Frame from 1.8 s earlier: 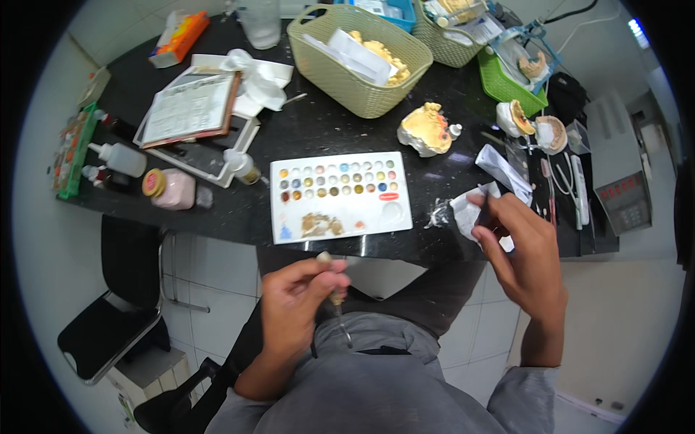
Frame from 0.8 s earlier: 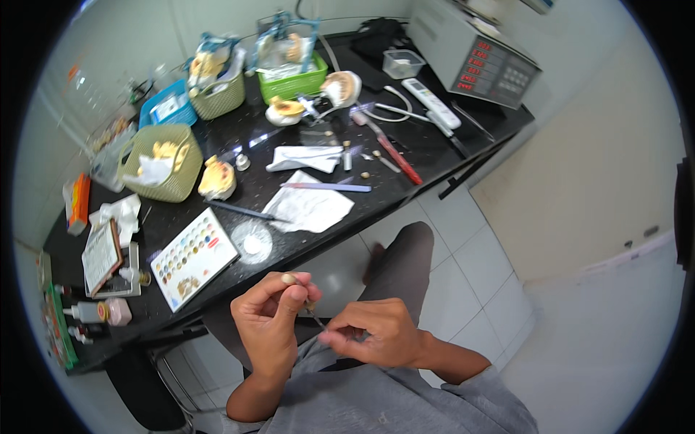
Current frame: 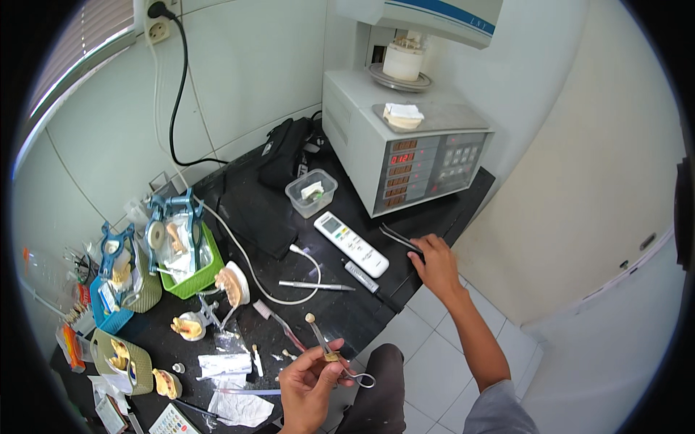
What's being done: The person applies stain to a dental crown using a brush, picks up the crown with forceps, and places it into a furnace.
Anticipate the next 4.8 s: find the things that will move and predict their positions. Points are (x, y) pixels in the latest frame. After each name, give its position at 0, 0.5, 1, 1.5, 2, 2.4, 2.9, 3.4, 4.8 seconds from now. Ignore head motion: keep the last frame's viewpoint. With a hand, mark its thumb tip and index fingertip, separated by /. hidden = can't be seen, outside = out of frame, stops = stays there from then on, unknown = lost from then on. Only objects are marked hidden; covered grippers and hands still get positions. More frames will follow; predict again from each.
ring-handled forceps with rubber band: (331, 356) (428, 227) (459, 167) (453, 153) (453, 164) (451, 179) (471, 286) (468, 291) (469, 297)
ivory dental crown: (309, 318) (407, 181) (443, 142) (442, 133) (441, 135) (446, 118) (434, 63) hidden hidden
curved metal tweezers: (403, 241) (462, 195) (492, 125) (476, 119) (476, 125) (469, 110) (453, 66) (445, 59) (457, 68)
left hand: (343, 366)/(337, 339) (440, 228)/(431, 218) (468, 164)/(459, 165) (462, 152)/(455, 150) (465, 166)/(455, 168) (466, 185)/(455, 187) (475, 291)/(468, 291) (471, 298)/(465, 299) (475, 303)/(468, 302)
right hand: (415, 254)/(417, 244) (479, 212)/(472, 207) (507, 137)/(500, 126) (489, 135)/(482, 120) (486, 142)/(480, 129) (484, 127)/(478, 122) (465, 79)/(461, 81) (456, 70)/(451, 73) (475, 82)/(468, 89)

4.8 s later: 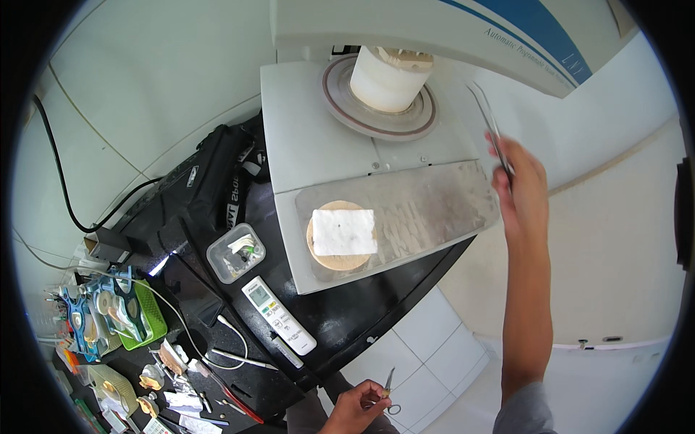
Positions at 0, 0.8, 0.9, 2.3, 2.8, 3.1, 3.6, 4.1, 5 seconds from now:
ring-handled forceps with rubber band: (386, 393) outside outside outside (291, 430) outside outside outside outside
ivory dental crown: hidden hidden hidden (218, 417) (224, 408) (223, 423) outside outside outside
curved metal tweezers: (492, 128) (356, 306) (355, 306) (350, 328) stops
left hand: (388, 401)/(382, 398) outside outside (221, 421)/(211, 416) (222, 409)/(218, 406) (221, 423)/(217, 422) outside outside outside
right hand: (511, 146)/(495, 144) (367, 314)/(364, 303) (367, 314)/(363, 304) outside outside/(284, 429) outside outside outside outside

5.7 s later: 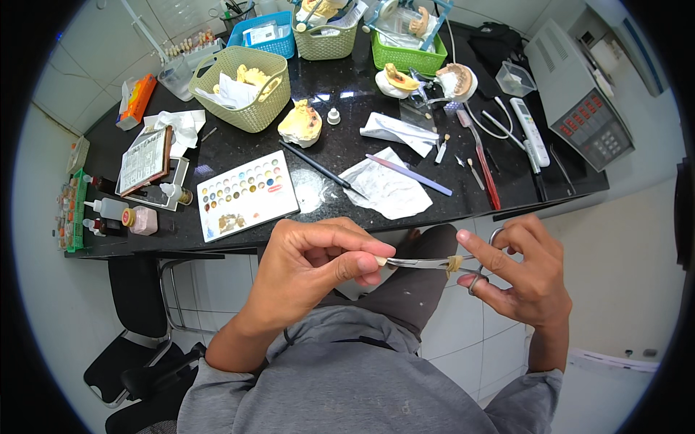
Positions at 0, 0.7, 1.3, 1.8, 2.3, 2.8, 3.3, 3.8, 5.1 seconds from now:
dark-handled stain brush: (319, 168) (319, 168) (319, 168) (307, 158) (343, 161) (322, 181) (302, 205) (304, 211) (331, 197)
ring-handled forceps with rubber band: (453, 264) (434, 271) (362, 280) (303, 268) (292, 258) (287, 255) (288, 250) (290, 249) (264, 260)
ivory dental crown: (381, 260) (383, 263) (320, 242) (281, 243) (278, 239) (277, 237) (282, 233) (285, 234) (280, 233)
left hand: (376, 259)/(385, 250) (380, 264)/(386, 255) (355, 264)/(362, 253) (303, 261)/(308, 244) (293, 257)/(297, 245) (288, 258)/(291, 244) (287, 255)/(292, 242) (288, 255)/(292, 243) (274, 257)/(262, 245)
right hand: (473, 283)/(465, 237) (449, 290)/(445, 250) (370, 309)/(366, 270) (346, 176)/(334, 158) (336, 177)/(335, 167) (309, 192)/(311, 183) (300, 214)/(308, 203) (299, 222)/(306, 210) (318, 199)/(317, 190)

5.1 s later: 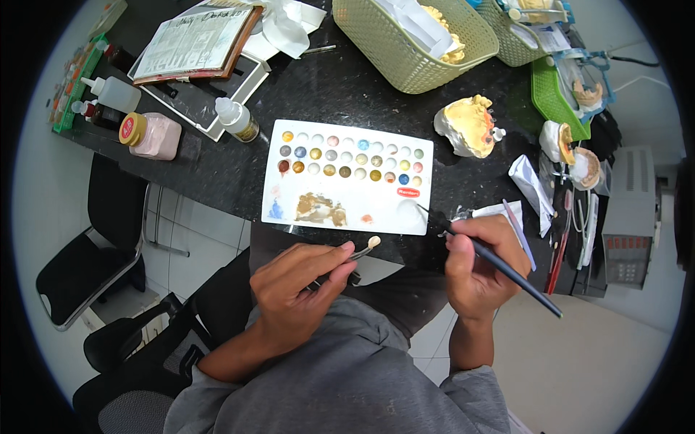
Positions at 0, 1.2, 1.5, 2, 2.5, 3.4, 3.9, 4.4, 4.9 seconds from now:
dark-handled stain brush: (494, 260) (464, 279) (463, 281) (445, 293) (445, 294) (489, 267) (469, 274) (468, 274) (468, 267)
ring-handled forceps with rubber band: (337, 267) (335, 269) (334, 269) (333, 264) (334, 264) (368, 275) (368, 275) (372, 272) (376, 269)
ivory dental crown: (374, 241) (375, 239) (375, 237) (375, 234) (375, 232) (388, 226) (388, 226) (384, 227) (383, 231)
left hand: (349, 265)/(345, 248) (353, 264)/(351, 246) (354, 263)/(350, 245) (350, 263)/(348, 241) (352, 262)/(351, 242) (378, 267)/(372, 248) (377, 270)/(373, 253) (381, 269)/(373, 255) (381, 275)/(371, 261)
right hand: (457, 236)/(464, 227) (425, 264)/(433, 255) (433, 270)/(437, 259) (424, 276)/(429, 263) (428, 277)/(433, 265) (461, 256)/(473, 245) (436, 260)/(448, 249) (432, 262)/(443, 252) (435, 259)/(445, 246)

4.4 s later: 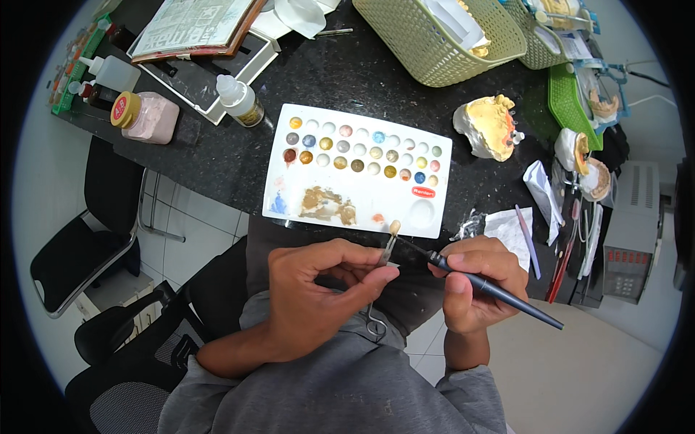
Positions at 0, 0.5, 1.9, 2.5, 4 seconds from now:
dark-handled stain brush: (484, 285) (486, 278) (566, 269) (568, 279) (529, 63)
ring-handled forceps with rubber band: (379, 273) (382, 271) (349, 287) (341, 293) (269, 292)
ivory dental crown: (394, 227) (392, 231) (367, 264) (322, 260) (251, 249)
left hand: (389, 272)/(381, 255) (388, 277)/(378, 261) (349, 279)/(357, 263) (328, 275)/(334, 264) (259, 278)/(290, 269)
right hand: (444, 268)/(456, 258) (448, 265)/(458, 252) (550, 263)/(561, 218) (558, 263)/(567, 244) (511, 45)/(515, 32)

